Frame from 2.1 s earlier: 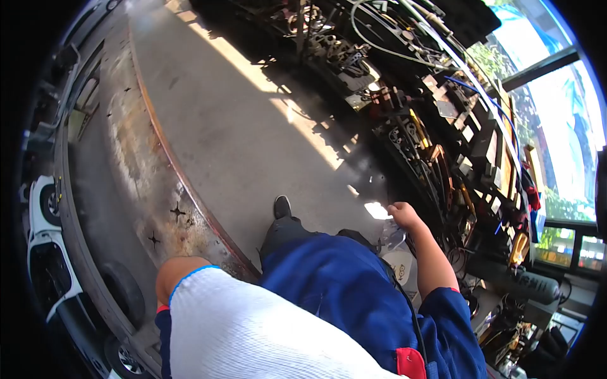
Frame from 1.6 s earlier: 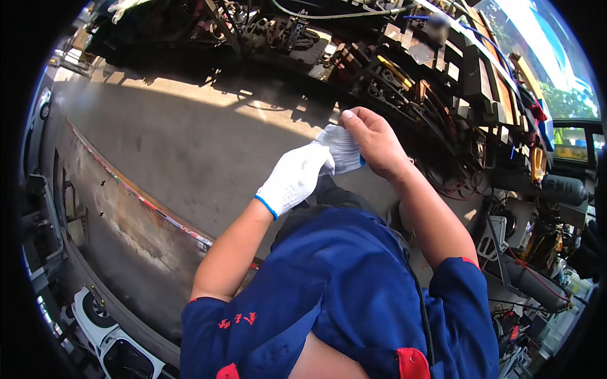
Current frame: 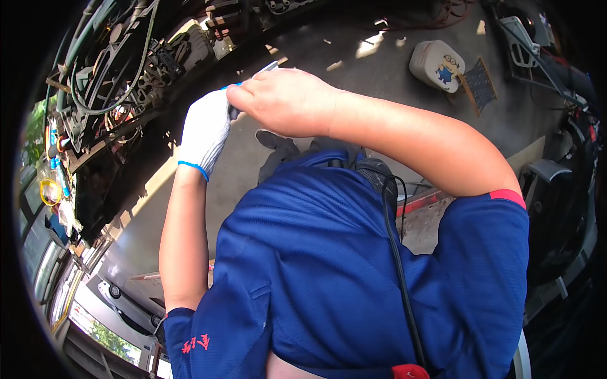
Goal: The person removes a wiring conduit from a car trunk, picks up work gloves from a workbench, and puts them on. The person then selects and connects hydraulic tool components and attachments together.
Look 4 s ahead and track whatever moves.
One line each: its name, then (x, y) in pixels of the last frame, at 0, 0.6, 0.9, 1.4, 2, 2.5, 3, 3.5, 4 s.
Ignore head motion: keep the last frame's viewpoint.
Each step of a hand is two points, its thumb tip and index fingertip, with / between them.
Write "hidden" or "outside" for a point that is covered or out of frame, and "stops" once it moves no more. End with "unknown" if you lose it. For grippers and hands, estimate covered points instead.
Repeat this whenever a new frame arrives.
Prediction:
white work glove with blue cuff: (249, 83) (227, 73) (200, 72) (199, 85) (210, 65) (209, 67) (181, 63) (180, 73) (186, 91)
left hand: (231, 100)/(234, 101) (228, 91)/(228, 91) (220, 86)/(216, 87) (217, 103)/(220, 107) (203, 91)/(205, 101) (205, 94)/(208, 99) (203, 85)/(213, 92) (201, 106)/(203, 107) (233, 119)/(230, 112)
right hand: (260, 111)/(248, 98) (234, 82)/(231, 79) (199, 88)/(197, 87) (179, 78)/(176, 91) (220, 87)/(205, 74) (191, 81)/(195, 73) (150, 67)/(148, 66) (179, 89)/(144, 94) (187, 116)/(177, 110)

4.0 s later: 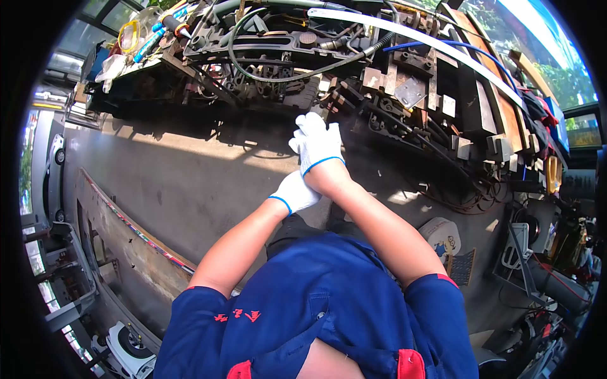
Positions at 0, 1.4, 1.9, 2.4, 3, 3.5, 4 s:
white work glove with blue cuff: (318, 143) (332, 162) (332, 142) (331, 137) (334, 141) (334, 150) (341, 169)
left hand: (322, 186)/(320, 180) (333, 186)/(341, 168) (334, 181)/(332, 178) (340, 184)/(337, 182) (344, 189)/(340, 188) (322, 165)/(315, 159) (319, 182)/(318, 179)
right hand: (309, 159)/(306, 148) (337, 153)/(328, 147) (335, 128)/(320, 124) (337, 119)/(317, 116) (327, 124)/(313, 127) (315, 161)/(319, 157) (327, 185)/(330, 181)

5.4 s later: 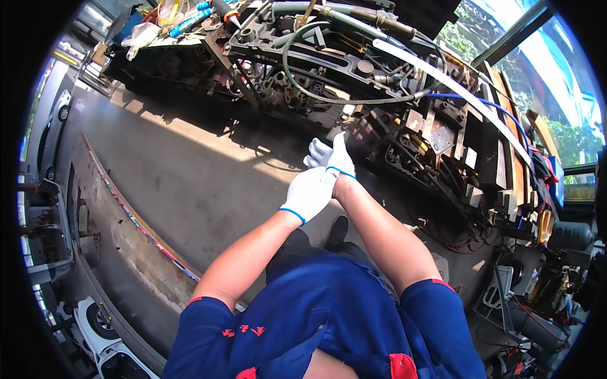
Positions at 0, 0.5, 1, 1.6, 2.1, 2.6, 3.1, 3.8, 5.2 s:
white work glove with blue cuff: (333, 156) (271, 130) (265, 66) (302, 16) (369, 23) (318, 118) (272, 181) (264, 202) (327, 181)
left hand: (329, 175)/(327, 179) (270, 170)/(271, 172) (272, 91)/(280, 80) (303, 61)/(304, 68) (342, 39)/(344, 46) (286, 99)/(294, 98) (244, 161)/(251, 157) (263, 203)/(268, 199) (273, 202)/(273, 190)
right hand: (341, 130)/(308, 139) (259, 115)/(257, 104) (244, 29)/(242, 26) outside (368, 3)/(373, 4) (323, 112)/(339, 116) (276, 162)/(294, 164) (275, 184)/(288, 186) (379, 194)/(375, 149)

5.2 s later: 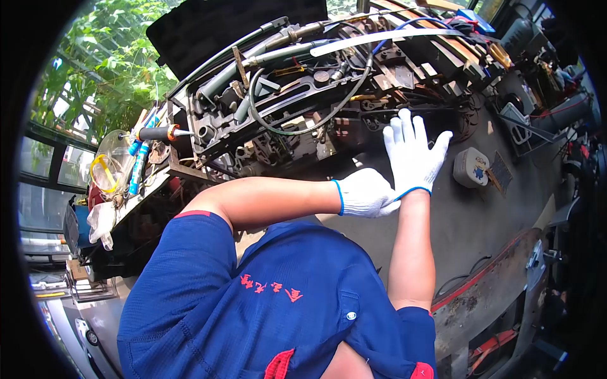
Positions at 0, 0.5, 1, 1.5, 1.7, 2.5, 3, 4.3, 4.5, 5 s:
white work glove with blue cuff: (414, 156) (389, 101) hidden hidden hidden hidden hidden hidden hidden hidden
gray extension tube with rusty base plate: (270, 57) (270, 57) (281, 53) (270, 55) (250, 84) (234, 230) (234, 227) (221, 207) (222, 205) (218, 171)
gray wedge-tip attachment: (309, 46) (309, 46) (321, 49) (313, 47) (284, 64) (225, 208) (232, 206) (220, 188) (223, 186) (230, 152)
gray angled toe attachment: (251, 98) (251, 98) (251, 98) (251, 98) (251, 98) (251, 98) (251, 98) (248, 84) (265, 72) (317, 65)
left hand: (395, 205)/(384, 200) (364, 120)/(352, 122) (274, 61)/(273, 51) (261, 61)/(257, 56) (250, 94)/(243, 94) (246, 239)/(244, 233) (243, 236)/(241, 229) (229, 214)/(229, 209) (230, 211)/(230, 207) (225, 179)/(224, 177)
right hand: (449, 131)/(412, 113) (397, 79)/(389, 90) (406, 203)/(395, 207) (417, 107)/(411, 114) (389, 76)/(384, 82) (265, 27)/(267, 25) (258, 35)/(253, 27) (259, 73)/(264, 81) (280, 65)/(287, 72) (328, 67)/(331, 72)

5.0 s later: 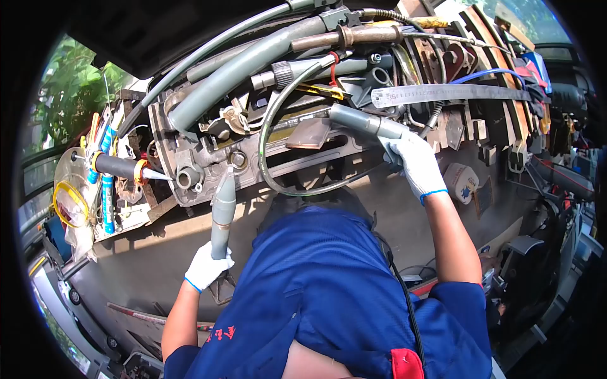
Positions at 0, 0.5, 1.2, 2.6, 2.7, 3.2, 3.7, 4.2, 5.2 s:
gray extension tube with rusty base plate: (219, 245) (232, 217) (252, 225) (211, 251) (212, 246) (237, 217) (256, 213) (277, 207) (301, 199)
gray wedge-tip attachment: (224, 199) (256, 162) (307, 188) (211, 166) (216, 158) stops
gray angled toe attachment: (375, 126) (368, 111) (365, 108) (365, 108) (365, 108) (368, 109) (373, 115) (378, 144) (382, 162)
left hand: (233, 263)/(228, 254) (242, 243)/(235, 234) (251, 251)/(239, 236) (223, 273)/(217, 268) (222, 268)/(216, 261) (242, 245)/(232, 231) (261, 244)/(246, 235) (275, 236)/(260, 226) (274, 219)/(262, 214)
right hand: (390, 141)/(388, 141) (389, 131)/(396, 128) (324, 190)/(323, 180) (223, 184)/(222, 178) (253, 182)/(254, 174) (382, 129)/(387, 112) (397, 120)/(391, 118) (409, 147)/(392, 133) (408, 166)/(396, 151)

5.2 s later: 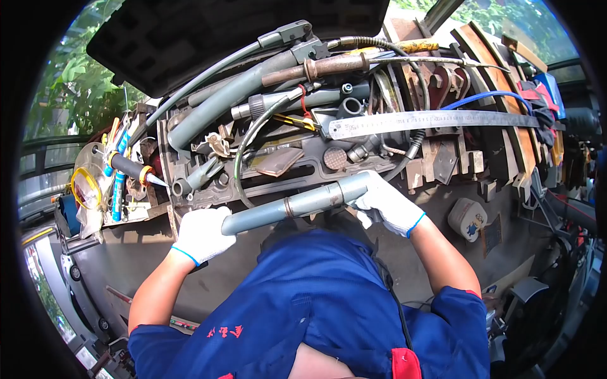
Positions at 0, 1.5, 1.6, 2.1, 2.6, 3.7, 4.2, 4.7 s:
gray extension tube with rusty base plate: (250, 219) (424, 211) (458, 194) (530, 110) (529, 107) (510, 85) (529, 100) (529, 100)
gray angled toe attachment: (338, 193) (490, 219) (510, 211) (559, 167) (553, 156) (537, 157) (547, 174) (547, 174)
left hand: (232, 232)/(225, 227) (378, 212)/(374, 194) (422, 193)/(420, 176) (529, 94)/(530, 93) (524, 84)/(525, 86) (295, 171)/(286, 172) (266, 162)/(264, 155) (301, 81)/(299, 61)
right hand: (358, 199)/(352, 183) (495, 222)/(490, 202) (509, 220)/(507, 197) (546, 180)/(543, 172) (542, 170)/(538, 168) (546, 175)/(535, 171) (518, 172)/(517, 160) (491, 166)/(487, 153)

